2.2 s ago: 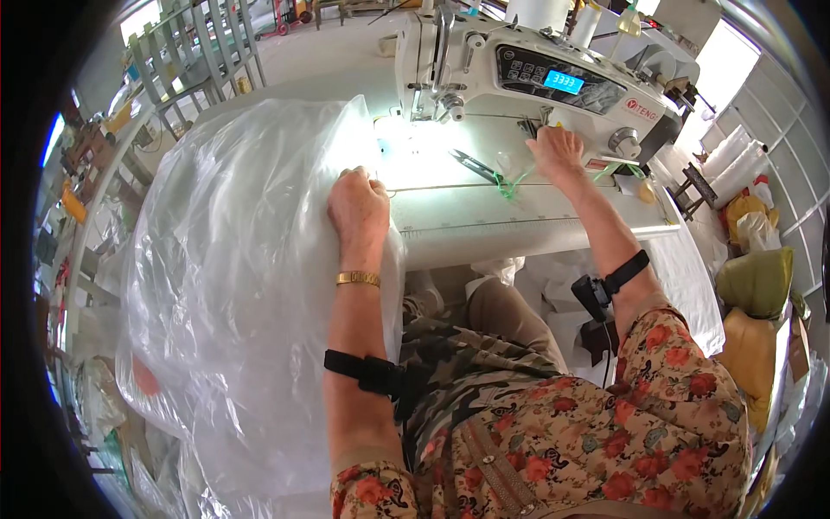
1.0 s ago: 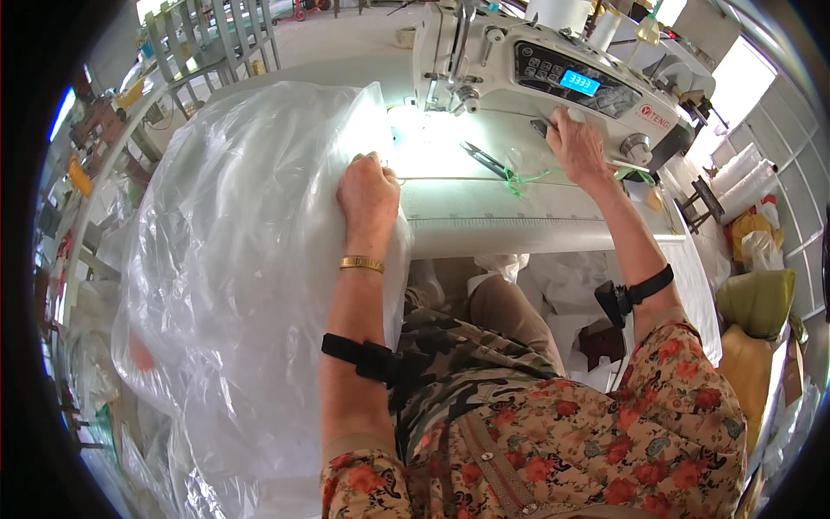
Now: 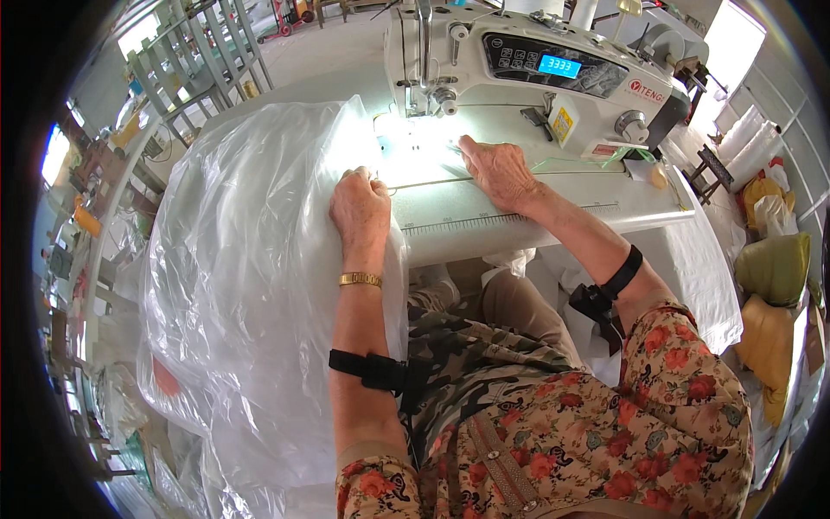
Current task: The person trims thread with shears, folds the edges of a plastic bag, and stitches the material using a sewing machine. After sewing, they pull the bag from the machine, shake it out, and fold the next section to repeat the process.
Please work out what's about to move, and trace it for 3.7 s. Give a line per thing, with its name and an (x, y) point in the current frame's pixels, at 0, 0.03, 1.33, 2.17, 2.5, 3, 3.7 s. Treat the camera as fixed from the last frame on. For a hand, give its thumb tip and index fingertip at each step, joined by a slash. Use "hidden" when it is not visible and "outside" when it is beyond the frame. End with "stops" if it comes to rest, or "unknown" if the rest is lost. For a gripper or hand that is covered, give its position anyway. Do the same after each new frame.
clear plastic bag with white panel: (257, 279) (257, 279) (263, 266) (256, 265) (255, 269) (255, 279) (296, 389)
thin metal tweezers: (459, 145) (460, 146) (487, 136) (541, 118) (540, 132) stops
left hand: (372, 183)/(366, 176) (372, 182)/(365, 175) (366, 185)/(360, 183) (365, 185)/(358, 183) (365, 181)/(358, 184) (347, 198)/(327, 176) (400, 483)/(359, 501)
right hand: (471, 159)/(472, 152) (471, 159)/(471, 152) (504, 151)/(504, 140) (535, 144)/(537, 131) (421, 248)/(415, 234) (384, 257)/(374, 237) (384, 234)/(370, 211)

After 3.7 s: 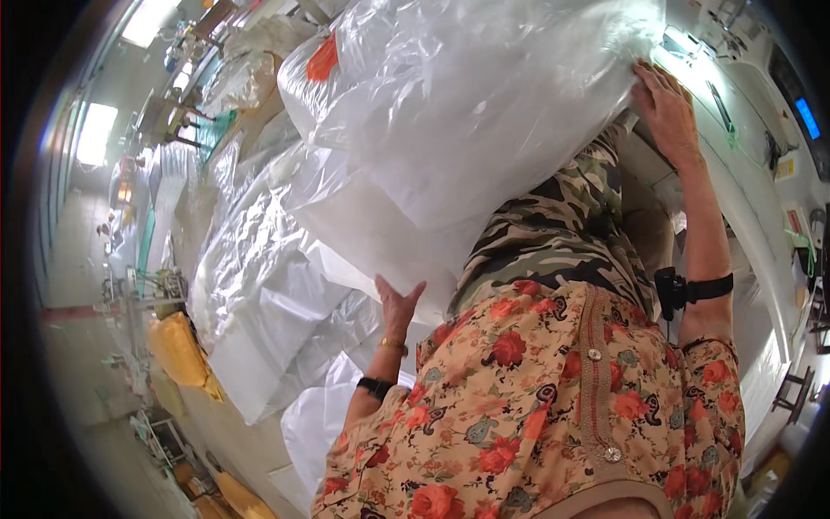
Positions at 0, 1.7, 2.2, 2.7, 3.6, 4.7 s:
clear plastic bag with white panel: (454, 123) (434, 70) (409, 55) (429, 16) (415, 66) (516, 97)
left hand: (429, 285)/(381, 268) (280, 167)/(281, 144) unknown
right hand: (638, 86)/(638, 64) (627, 224)/(631, 226) (512, 54)/(466, 66) (561, 85)/(555, 97) (541, 99)/(549, 92) (645, 70)/(642, 61)

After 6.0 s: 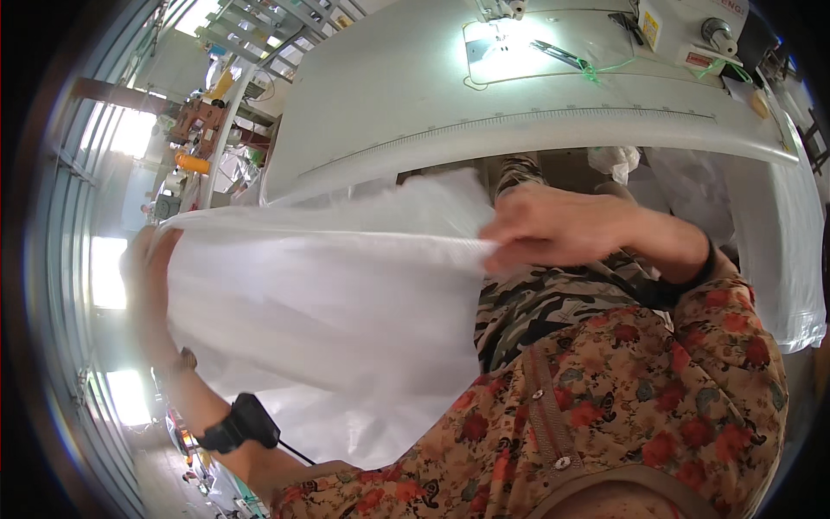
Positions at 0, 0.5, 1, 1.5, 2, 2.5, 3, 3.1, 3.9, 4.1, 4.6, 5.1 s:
clear plastic bag with white panel: (331, 305) (385, 292) (425, 247) (443, 217) (442, 223) (444, 259) (445, 300) (444, 302) (458, 257) (534, 262) (494, 217) (506, 209)
left hand: (172, 239)/(167, 250) (429, 158)/(412, 122) (338, 166)/(331, 158) (340, 123)/(338, 116) (404, 127)/(397, 130) (414, 166)/(442, 143) (456, 184)/(473, 164) (466, 189)/(468, 176) (439, 171)/(419, 172) (547, 202)/(538, 160) (586, 247)/(582, 238) (590, 225)/(587, 218)
right hand: (498, 264)/(521, 244) (501, 161)/(520, 153) (515, 194)/(514, 188) (590, 100)/(597, 115) (608, 112)/(608, 132) (627, 153)/(629, 136) (529, 205)/(533, 160) (512, 204)/(518, 167) (596, 189)/(613, 192) (579, 216)/(594, 203) (652, 250)/(653, 248) (667, 357)/(667, 347)

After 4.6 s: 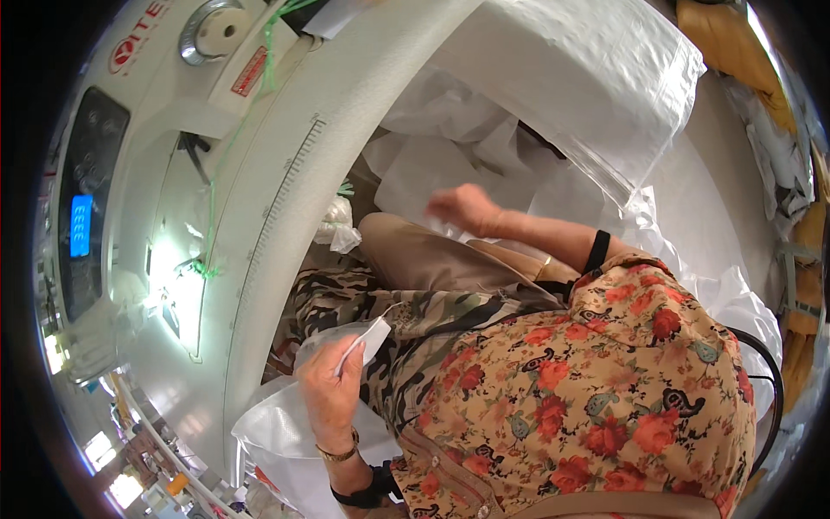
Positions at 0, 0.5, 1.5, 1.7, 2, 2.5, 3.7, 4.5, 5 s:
clear plastic bag with white panel: (292, 428) (288, 420) (293, 439) (289, 448) (303, 500) (360, 471) (391, 487) (411, 476) (418, 482)
white woven plastic sheet: (447, 175) (447, 175) (447, 170) (376, 221) (285, 302) (288, 373) (265, 400) (260, 373) (267, 401)
left hand: (362, 346)/(353, 342) (348, 325)/(340, 323) (339, 351)/(328, 350) (306, 403)/(308, 342) (288, 405)/(268, 381) (249, 488)/(239, 473) (284, 470)/(267, 464) (280, 507)/(275, 499) (281, 504)/(277, 499)
right hand: (435, 218)/(436, 213) (562, 226)/(553, 220) (461, 243)/(455, 234) (389, 367)/(381, 359) (370, 442)/(358, 440) (435, 279)/(427, 266) (224, 161)/(201, 164) (282, 236)/(271, 209) (286, 263)/(247, 252)

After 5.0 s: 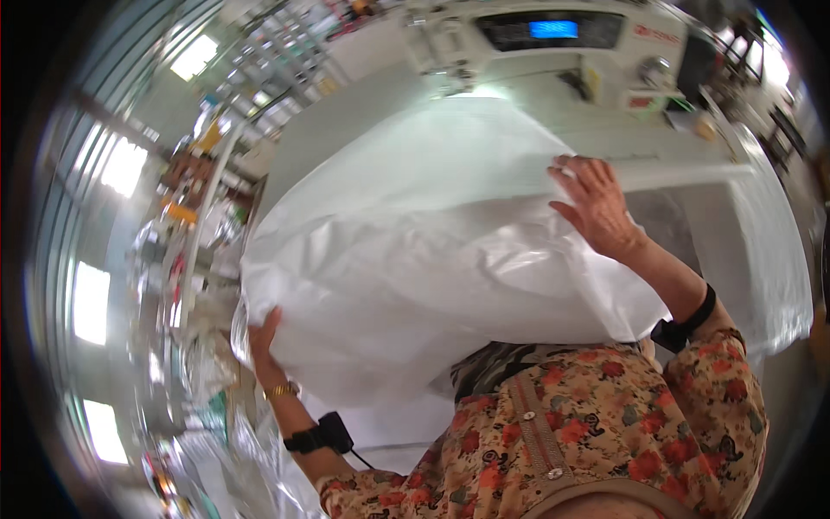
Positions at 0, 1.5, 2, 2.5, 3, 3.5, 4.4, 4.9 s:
clear plastic bag with white panel: (383, 428) (379, 386) (369, 378) (360, 408) (346, 457) (380, 412) stops
white woven plastic sheet: (441, 247) (510, 110) (515, 88) (454, 111) (468, 126) (427, 250) stops
left hand: (276, 310)/(272, 305) (372, 319)/(376, 305) (486, 228)/(485, 214) (483, 258)/(482, 235) (419, 259)/(426, 259) (291, 331)/(285, 347) (267, 337)/(256, 344) (267, 343)/(257, 352)
right hand: (559, 206)/(555, 172) (653, 68)/(623, 55) (676, 194)/(677, 160) (624, 144)/(640, 112) (640, 77)/(642, 50) (560, 257)/(565, 226) (577, 243)/(586, 215) (568, 231)/(561, 203)

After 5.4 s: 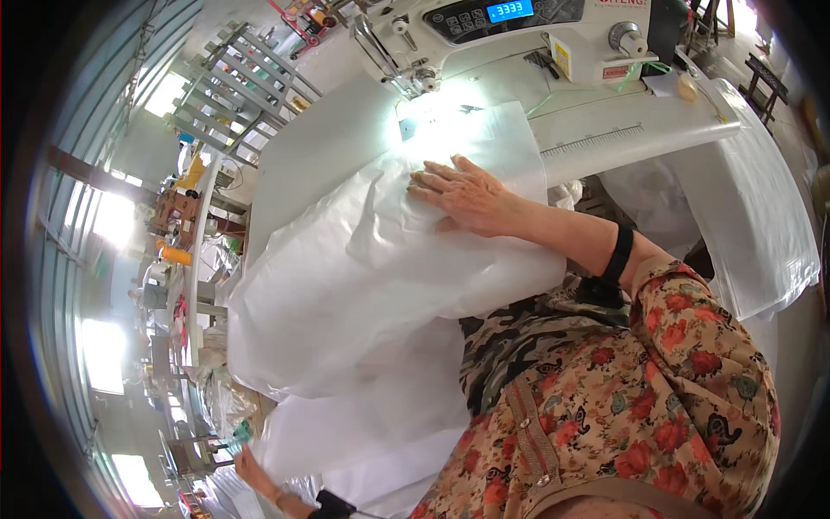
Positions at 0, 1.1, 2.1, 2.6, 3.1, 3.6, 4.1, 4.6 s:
clear plastic bag with white panel: (357, 428) (303, 311) (300, 305) (292, 317) (300, 301) (299, 306) (283, 312) (270, 323)
white woven plastic sheet: (383, 253) (446, 256) (411, 257) (418, 265) (421, 303) (420, 309) (406, 315) (393, 326)
left hand: (245, 446)/(251, 452) (425, 150)/(422, 158) (377, 185)/(379, 186) (381, 182)/(382, 183) (433, 197)/(431, 198) (426, 196)/(423, 201) (375, 242)/(361, 245) (355, 223)/(340, 222)
right hand: (443, 229)/(416, 190) (442, 237)/(440, 227) (438, 198)/(443, 180) (435, 180)/(441, 166) (440, 188)/(433, 192) (439, 201)/(429, 204) (463, 177)/(456, 185) (495, 192)/(478, 187)

